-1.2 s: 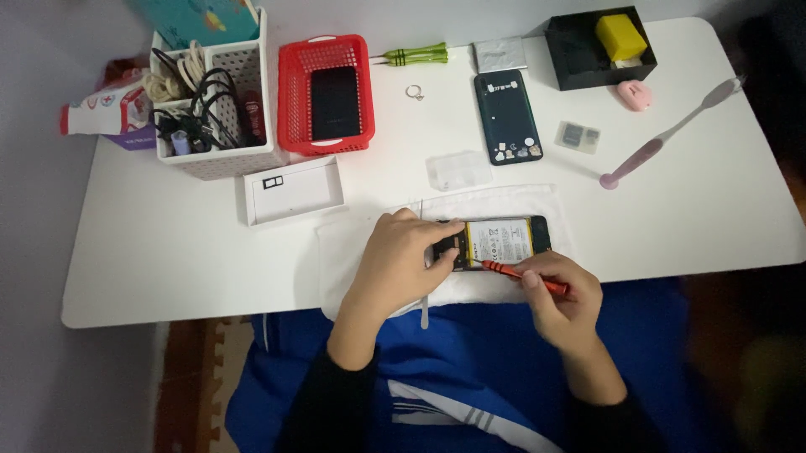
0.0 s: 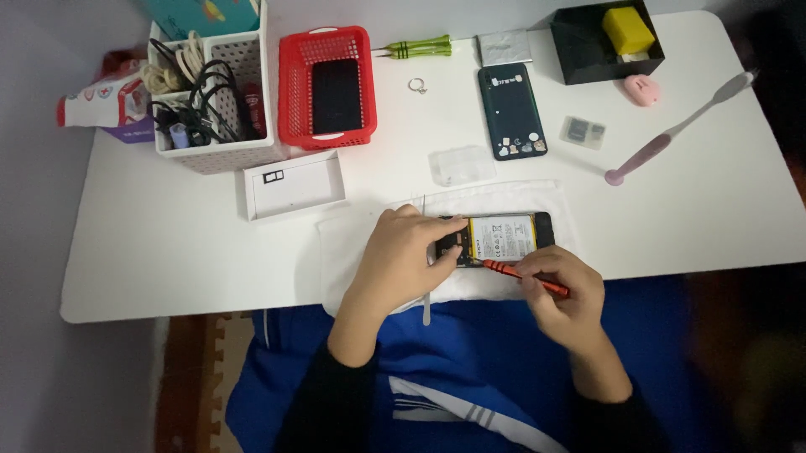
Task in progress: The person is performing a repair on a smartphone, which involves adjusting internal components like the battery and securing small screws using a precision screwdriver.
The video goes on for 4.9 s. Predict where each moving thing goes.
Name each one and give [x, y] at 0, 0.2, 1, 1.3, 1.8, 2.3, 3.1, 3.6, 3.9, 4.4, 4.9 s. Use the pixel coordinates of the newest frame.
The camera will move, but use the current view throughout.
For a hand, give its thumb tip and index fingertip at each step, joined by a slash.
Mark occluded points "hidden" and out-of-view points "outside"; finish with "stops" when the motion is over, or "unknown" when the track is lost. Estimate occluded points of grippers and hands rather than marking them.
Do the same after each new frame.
red precision screwdriver: [520, 274] [520, 275] [522, 276] [522, 277] [510, 269] [475, 235] stops
left hand: [454, 250]/[463, 225] [455, 250]/[464, 223] [455, 254]/[464, 224] [456, 253]/[465, 225] [459, 252]/[466, 226] [477, 267]/[485, 239] [482, 242]/[474, 242] [476, 246]/[476, 239] [483, 254]/[485, 233] [484, 236]/[487, 238] [484, 241]/[484, 243]
right hand: [524, 269]/[519, 271] [522, 270]/[519, 273] [525, 270]/[521, 274] [527, 270]/[519, 272] [517, 263]/[511, 262] [478, 240]/[482, 237] [460, 242]/[480, 231] [455, 254]/[481, 240] [468, 244]/[477, 233] [471, 243]/[473, 235] [468, 241]/[459, 234]

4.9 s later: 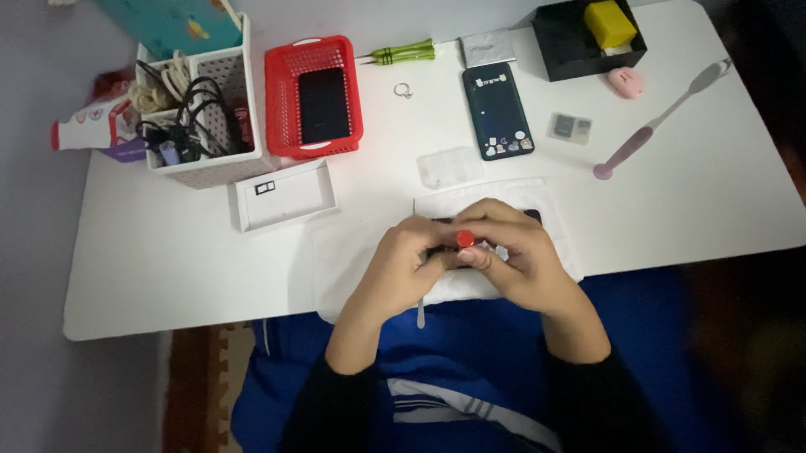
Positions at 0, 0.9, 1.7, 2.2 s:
red precision screwdriver: [465, 240] [476, 235] [513, 199] [491, 193]
metal tweezers: [421, 305] [421, 305] [390, 255] hidden
left hand: [469, 245]/[470, 247] [441, 242]/[456, 223] [392, 263]/[382, 269] [426, 211]/[432, 183]
right hand: [452, 246]/[443, 239] [445, 249]/[480, 241] [526, 179]/[507, 208] [487, 207]/[465, 193]

